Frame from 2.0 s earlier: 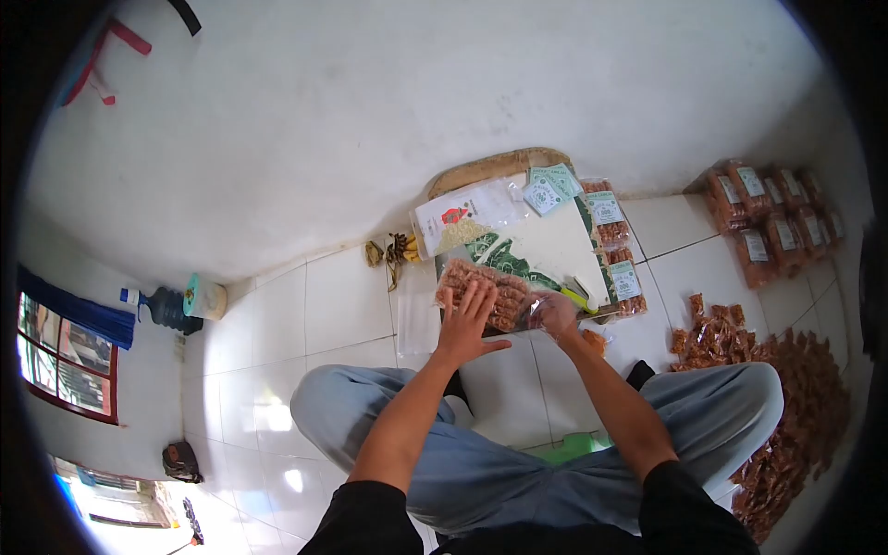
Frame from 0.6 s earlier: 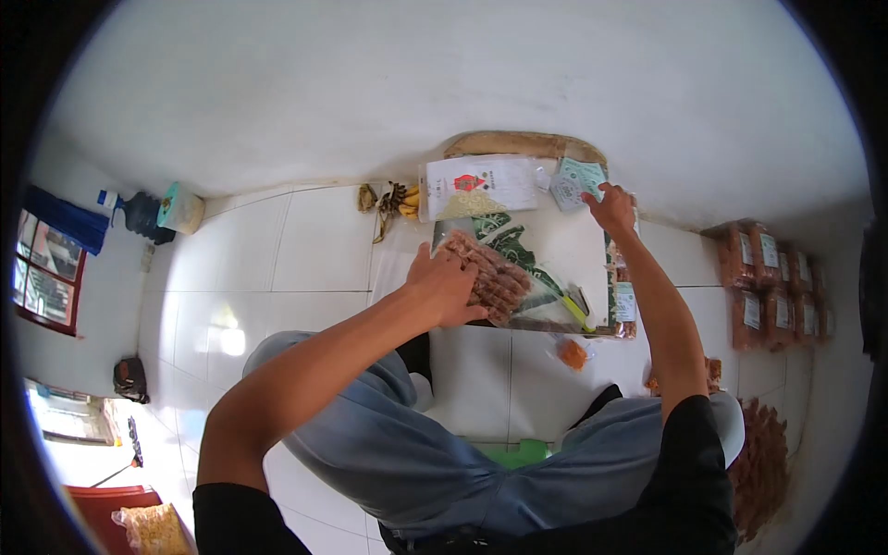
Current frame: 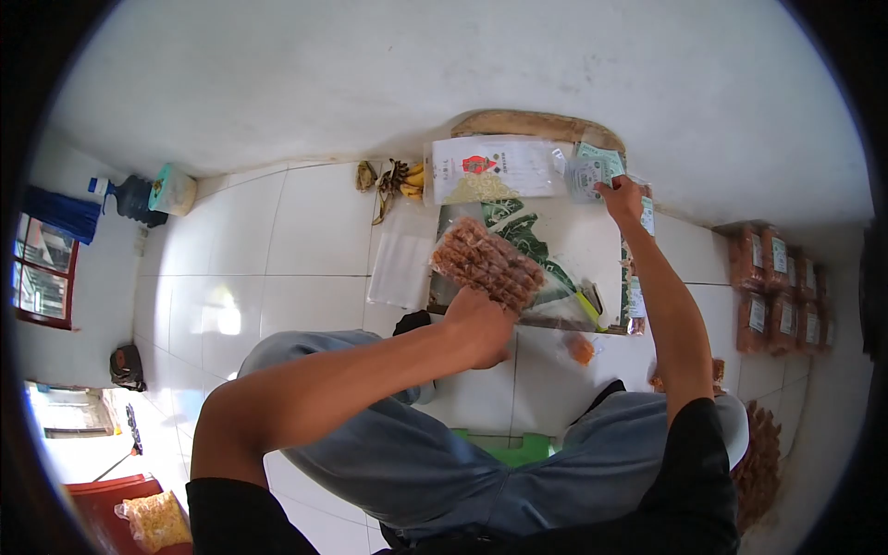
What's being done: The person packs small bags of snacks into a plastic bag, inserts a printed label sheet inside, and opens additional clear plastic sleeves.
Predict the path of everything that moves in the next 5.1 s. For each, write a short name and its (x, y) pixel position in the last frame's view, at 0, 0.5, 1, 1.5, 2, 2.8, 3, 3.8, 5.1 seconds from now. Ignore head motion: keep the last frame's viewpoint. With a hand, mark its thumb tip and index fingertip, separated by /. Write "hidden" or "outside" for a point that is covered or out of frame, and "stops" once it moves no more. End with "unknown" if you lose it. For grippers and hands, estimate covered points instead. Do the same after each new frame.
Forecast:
green and white printed label sheet: (590, 178) (638, 190) (618, 355) (602, 371) (581, 333) (547, 303) (547, 307) (543, 307) (522, 299)
left hand: (504, 355)/(496, 324) (553, 363)/(530, 333) (573, 372)/(549, 364) (573, 364)/(557, 361) (566, 364)/(559, 366) (561, 371)/(556, 369) (561, 372)/(555, 368) (524, 314)/(491, 307) (482, 278)/(460, 240)
right hand: (595, 186)/(614, 186) (640, 201)/(639, 203) (629, 363)/(631, 346) (618, 368)/(615, 363) (590, 343)/(586, 332) (557, 321)/(552, 312) (554, 322)/(551, 314) (558, 320)/(556, 311) (542, 344)/(532, 312)

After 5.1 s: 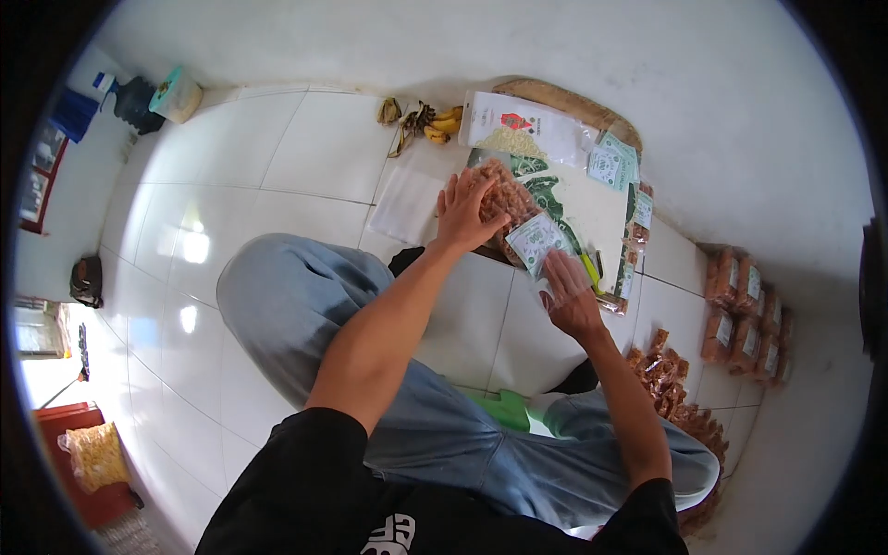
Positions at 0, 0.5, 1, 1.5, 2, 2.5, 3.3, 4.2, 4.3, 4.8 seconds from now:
left hand: (504, 218)/(491, 179) (505, 224)/(491, 182) (502, 225)/(493, 182) (533, 214)/(492, 174) (529, 207)/(492, 172) (508, 202)/(489, 171) (495, 227)/(492, 174) (495, 234)/(499, 174) (495, 233)/(499, 175) (506, 247)/(498, 174)
right hand: (548, 293)/(548, 258) (545, 287)/(535, 244) (538, 288)/(529, 245) (546, 284)/(530, 253) (539, 271)/(523, 240) (537, 267)/(520, 243) (546, 270)/(524, 246) (538, 279)/(535, 239) stops

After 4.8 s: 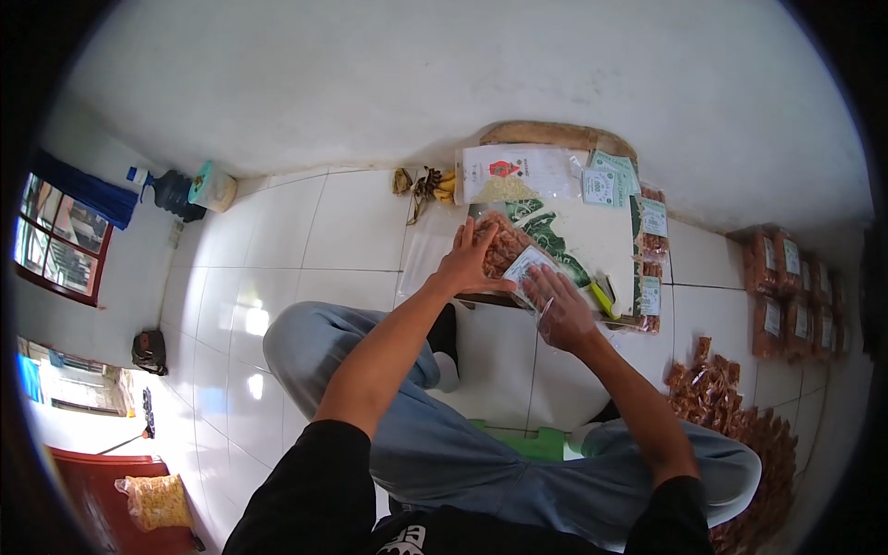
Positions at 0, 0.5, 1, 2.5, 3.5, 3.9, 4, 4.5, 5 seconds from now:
green and white printed label sheet: (531, 275) (529, 272) (524, 269) (512, 260) stops
left hand: (510, 292)/(492, 224) (513, 295)/(492, 225) (512, 291)/(491, 224) (502, 224)/(474, 218) (508, 228)/(476, 221) (506, 228)/(479, 220) (507, 238)/(479, 220) (507, 250)/(478, 221) (509, 254)/(475, 219)
right hand: (544, 314)/(528, 280) (547, 316)/(526, 286) (546, 310)/(529, 285) (542, 304)/(525, 281) (528, 295)/(518, 272) (524, 291)/(518, 267) (526, 291)/(518, 267) (536, 299)/(521, 279) (527, 292)/(517, 267)

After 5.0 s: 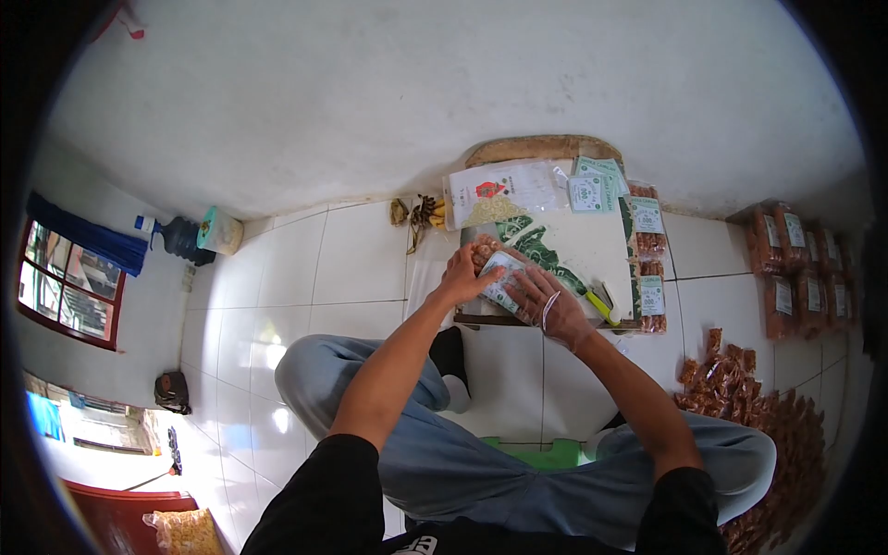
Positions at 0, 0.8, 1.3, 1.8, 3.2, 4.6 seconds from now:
left hand: (503, 273)/(468, 242) (502, 286)/(471, 242) (503, 290)/(473, 241) (505, 291)/(475, 241) (501, 267)/(477, 245) (506, 274)/(473, 251)
right hand: (523, 309)/(510, 286) (520, 310)/(514, 281) (522, 309)/(512, 286) (523, 311)/(512, 289) (536, 318)/(522, 298) (555, 319)/(538, 291)

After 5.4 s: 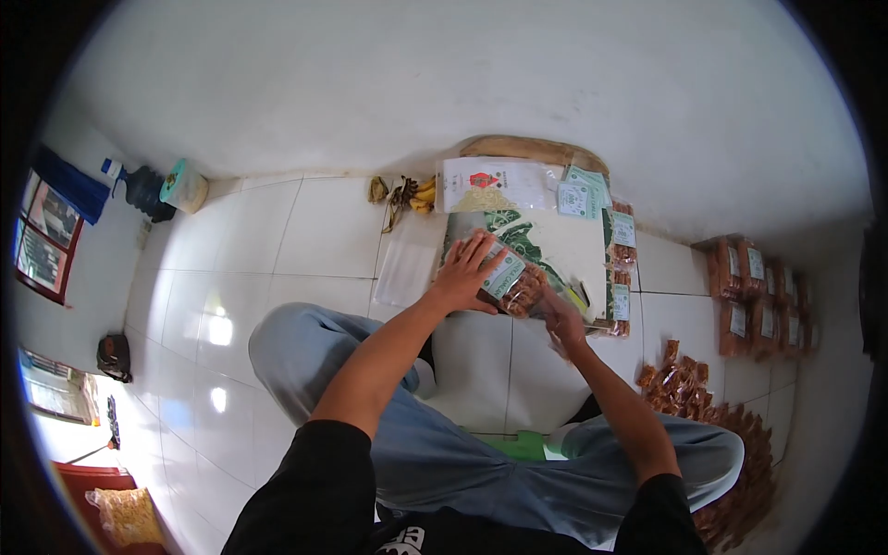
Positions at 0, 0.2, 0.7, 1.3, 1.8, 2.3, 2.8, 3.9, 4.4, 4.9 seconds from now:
clear plastic bag of snack packets: (505, 276) (507, 276) (512, 275) (512, 276) (511, 277) (512, 277) (513, 276) (496, 263) (489, 239) (498, 244)
green and white printed label sheet: (499, 271) (500, 270) (503, 268) (504, 269) (505, 270) (506, 271) (506, 270) (485, 262) (481, 264) hidden
left hand: (492, 313)/(503, 251) (496, 312)/(505, 251) (503, 311)/(505, 249) (511, 313)/(504, 249) (519, 315)/(505, 247) (516, 316)/(507, 247) (516, 318)/(507, 246) (497, 297)/(472, 239) (496, 281)/(448, 238) (480, 283)/(463, 234)
right hand: (549, 301)/(544, 291) (548, 297)/(546, 290) (547, 297)/(544, 298) (537, 312)/(535, 310) (529, 307)/(532, 309) (539, 294)/(539, 295) (546, 288)/(546, 282) (573, 266)/(572, 263) (523, 217)/(512, 213) (553, 250)/(544, 230)

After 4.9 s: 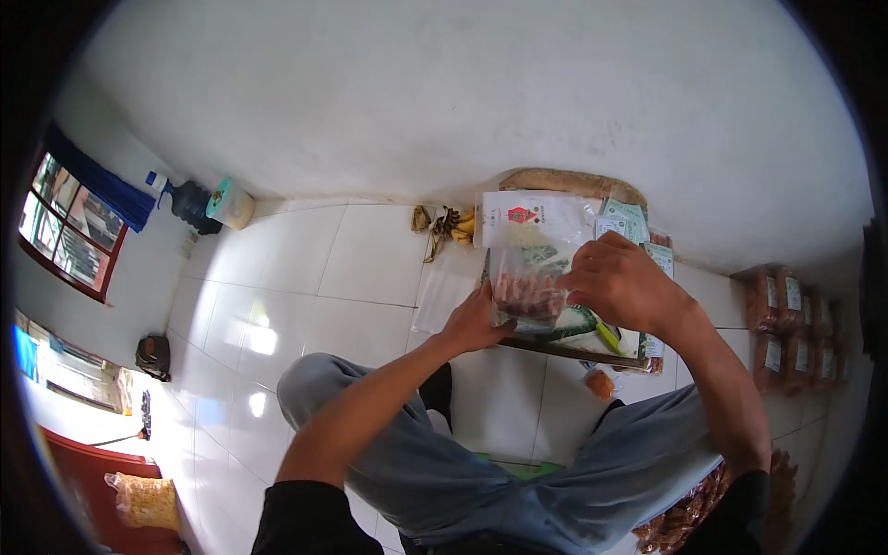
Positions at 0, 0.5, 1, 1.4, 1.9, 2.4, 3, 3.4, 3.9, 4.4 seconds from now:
clear plastic bag of snack packets: (527, 290) (530, 288) (540, 293) (542, 293) (544, 293) (555, 295) (545, 290) (548, 290) (543, 294) (540, 296)
left hand: (512, 324)/(497, 275) (511, 315)/(495, 276) (514, 317)/(530, 286) (516, 316)/(547, 288) (533, 317)/(550, 291) (540, 321)/(549, 295) (536, 307)/(541, 287) (534, 301)/(535, 287) (529, 298)/(531, 291) (525, 294)/(528, 281)
right hand: (576, 303)/(567, 284) (571, 308)/(570, 283) (579, 329)/(567, 284) (579, 319)/(575, 305) (593, 305)/(601, 296) (570, 275)/(575, 253) (597, 284)/(607, 275) (575, 294)/(580, 217) (569, 288)/(566, 276) (566, 283)/(561, 275)

